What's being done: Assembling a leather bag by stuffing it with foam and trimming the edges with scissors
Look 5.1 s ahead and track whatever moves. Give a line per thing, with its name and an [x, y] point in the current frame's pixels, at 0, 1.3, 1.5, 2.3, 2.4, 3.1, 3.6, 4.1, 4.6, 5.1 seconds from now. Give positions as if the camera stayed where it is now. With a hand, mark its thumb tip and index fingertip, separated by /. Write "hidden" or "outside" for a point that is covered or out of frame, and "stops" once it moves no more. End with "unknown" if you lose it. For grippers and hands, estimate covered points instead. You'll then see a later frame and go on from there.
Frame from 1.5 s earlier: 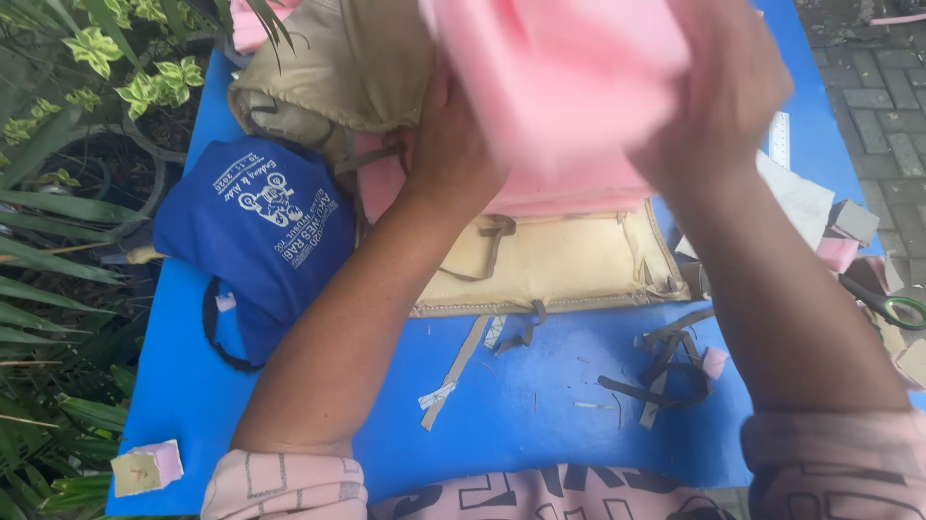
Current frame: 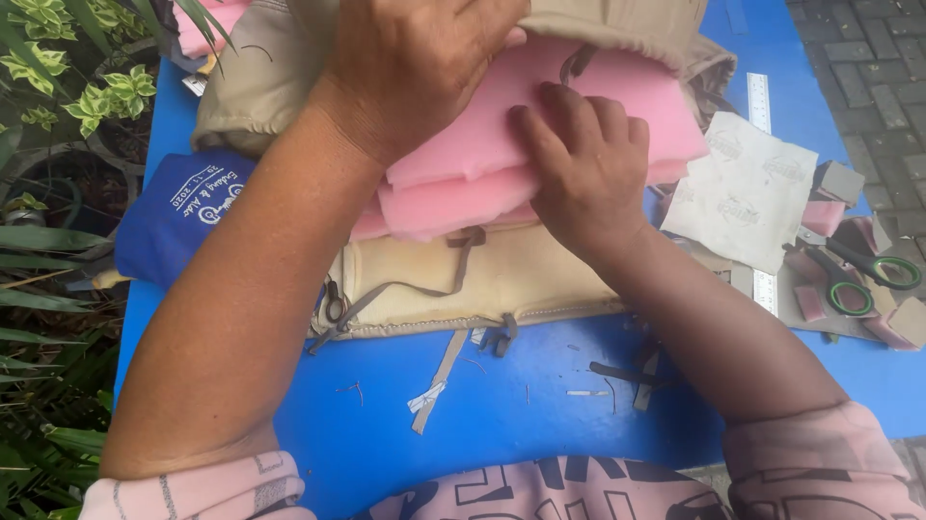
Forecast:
folded pink foam sheet: [535, 137] [491, 193] [537, 191] [531, 184] [534, 186] [538, 204] stops
beige leather bag with tie straps: [485, 65] [493, 102] [491, 110] [461, 114] [465, 112] [481, 97] [485, 95] [485, 104] [485, 99] [482, 97]
left hand: [532, 35]/[510, 43] [569, 214]/[599, 128] [553, 198]/[577, 139] [566, 174]/[579, 126] [561, 170]/[576, 128] [485, 108]/[505, 106] [480, 111]/[497, 104] [553, 174]/[545, 178] [549, 180]/[549, 184] [543, 175]/[531, 184]
right hand: [561, 147]/[521, 116] [646, 137]/[637, 128] [655, 194]/[635, 201] [518, 448]/[499, 441] [523, 356]/[483, 351] [539, 249]/[533, 241] [552, 142]/[563, 133] [548, 185]/[555, 197] [549, 267]/[538, 260] [575, 162]/[565, 165]

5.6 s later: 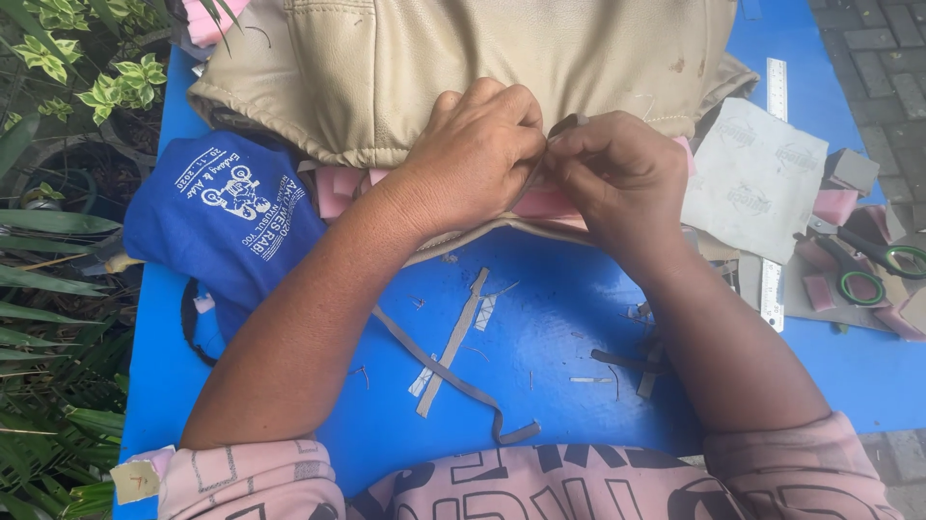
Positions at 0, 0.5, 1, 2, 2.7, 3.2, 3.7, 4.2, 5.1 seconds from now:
left hand: [535, 161]/[523, 174] [529, 160]/[528, 167] [535, 155]/[541, 157] [542, 156]/[534, 161] [537, 141]/[533, 167] [542, 146]/[536, 168] [543, 149]/[537, 176] [513, 160]/[511, 166] [557, 189]/[559, 168]
right hand: [560, 153]/[560, 158] [568, 150]/[549, 149] [572, 162]/[558, 170] [584, 161]/[577, 150] [569, 151]/[569, 150] [558, 156]/[570, 152] [567, 160]/[565, 157] [580, 193]/[579, 210] [589, 190]/[573, 185]

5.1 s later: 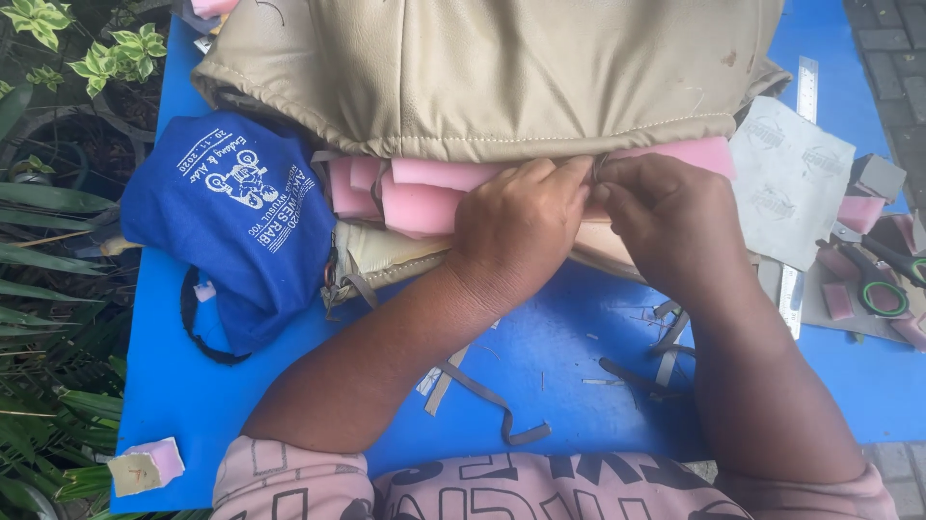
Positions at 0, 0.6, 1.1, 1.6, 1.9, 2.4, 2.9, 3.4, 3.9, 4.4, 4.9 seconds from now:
beige leather bag with tie straps: [506, 87] [512, 97] [523, 94] [525, 95] [518, 103] [509, 115] [516, 109] [528, 111] [525, 102] [528, 100] [541, 95]
left hand: [581, 186]/[585, 163] [580, 181]/[604, 162] [578, 189]/[604, 154] [565, 190]/[569, 198] [463, 182]/[460, 187] [547, 251]/[530, 262] [557, 219]/[597, 166] [548, 219]/[554, 221] [563, 199]/[577, 189] [564, 203]/[582, 213] [567, 168]/[563, 175]
right hand: [615, 187]/[599, 182] [612, 195]/[600, 199] [614, 205]/[614, 213] [610, 206]/[616, 207] [603, 192]/[633, 183] [576, 239]/[594, 234] [576, 219]/[584, 213] [579, 206]/[601, 203] [590, 198]/[613, 187] [617, 227]/[610, 202] [581, 175]/[554, 166]

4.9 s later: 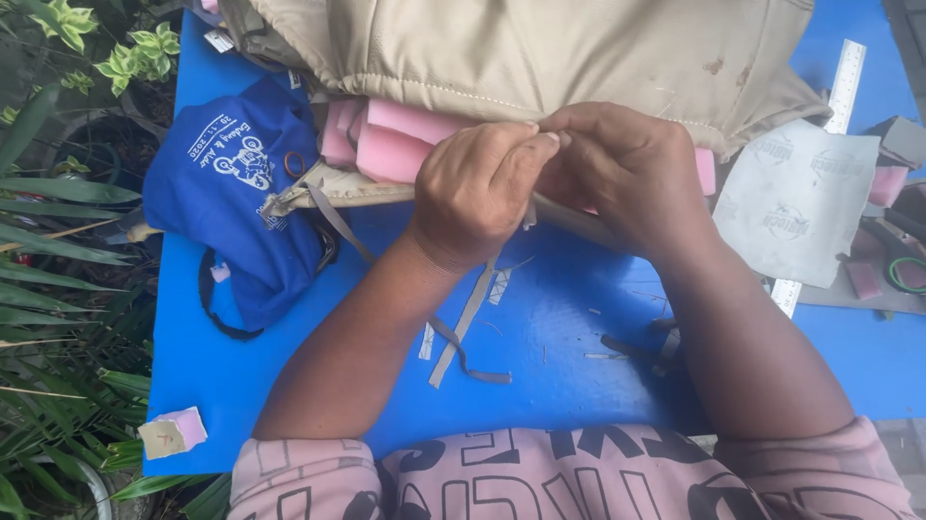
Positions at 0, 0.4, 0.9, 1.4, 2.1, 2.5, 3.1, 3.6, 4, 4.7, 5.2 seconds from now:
beige leather bag with tie straps: [528, 65] [525, 67] [515, 66] [515, 65] [513, 68] [515, 73] [513, 69] [507, 70] [510, 65] [516, 61] [506, 71]
left hand: [555, 135]/[551, 142] [533, 141]/[542, 154] [520, 148]/[522, 173] [526, 154]/[522, 174] [507, 150]/[538, 146] [519, 132]/[528, 131] [517, 143]/[521, 159] [500, 150]/[509, 158] [507, 142]/[523, 148] [510, 146]/[520, 138] [509, 130]/[504, 139]
right hand: [574, 145]/[547, 137] [551, 147]/[569, 136] [566, 145]/[556, 142] [543, 146]/[536, 144] [540, 154]/[544, 157] [554, 149]/[564, 158] [539, 131]/[533, 137] [542, 135]/[545, 139] [535, 144]/[547, 147] [544, 146]/[551, 150] [534, 179]/[545, 186]

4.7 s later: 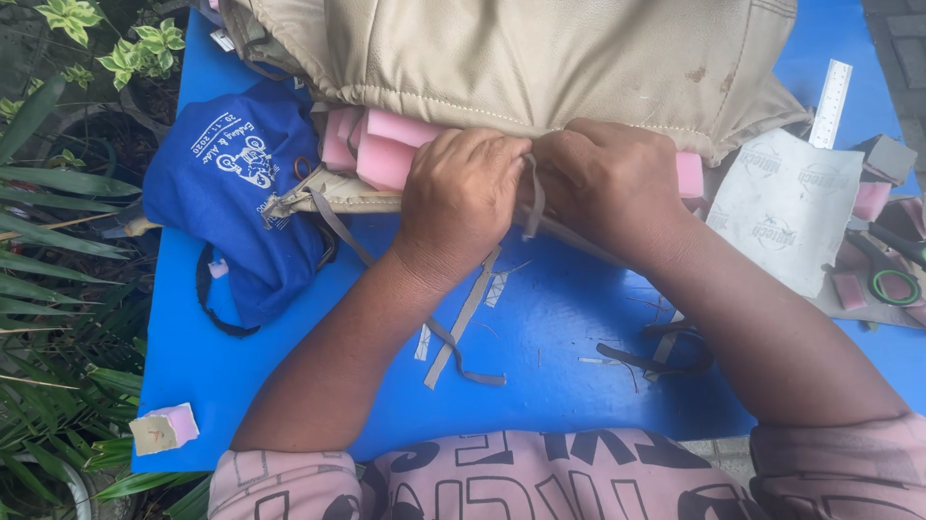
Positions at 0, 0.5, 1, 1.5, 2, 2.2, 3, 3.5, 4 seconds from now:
folded pink foam sheet: [528, 166] [528, 166] [528, 166] [528, 166] [528, 166] [528, 166] [528, 166] [551, 162] [573, 178]
beige leather bag with tie straps: [521, 72] [511, 81] [523, 79] [516, 77] [522, 78] [517, 81] [521, 84] [532, 62] [540, 64]
left hand: [513, 154]/[523, 146] [513, 138]/[508, 146] [540, 160]/[540, 154] [533, 160]/[533, 165] [534, 165]/[533, 188] [523, 147]/[542, 161] [501, 186]/[497, 182] [542, 247]/[541, 228] [445, 177]/[421, 183]
right hand: [546, 155]/[552, 158] [536, 186]/[546, 193] [538, 183]/[541, 191] [551, 152]/[561, 130] [552, 146]/[539, 142] [543, 144]/[524, 143] [542, 166]/[555, 144] [620, 90]/[615, 102] [459, 270]/[449, 227]

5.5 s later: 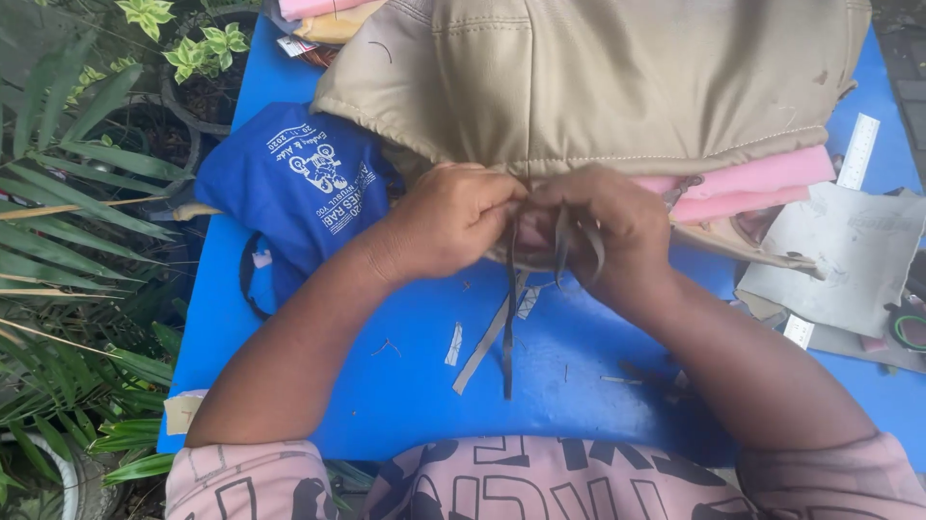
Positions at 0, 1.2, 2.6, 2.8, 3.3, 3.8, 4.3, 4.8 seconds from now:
beige leather bag with tie straps: [608, 104] [608, 94] [609, 100] [607, 88] [603, 86] [610, 93] [607, 95] [613, 84]
left hand: [511, 200]/[503, 219] [498, 163]/[508, 201] [497, 188]/[502, 202] [488, 149]/[493, 164] [392, 99]/[379, 149] [491, 194]/[516, 163] [507, 198]/[499, 207] [480, 165]/[467, 172]
right hand: [530, 212]/[536, 194] [568, 167]/[559, 158] [487, 228]/[495, 216] [532, 201]/[528, 189] [604, 219]/[605, 220] [542, 216]/[538, 200] [510, 208]/[523, 203] [568, 211]/[546, 170]

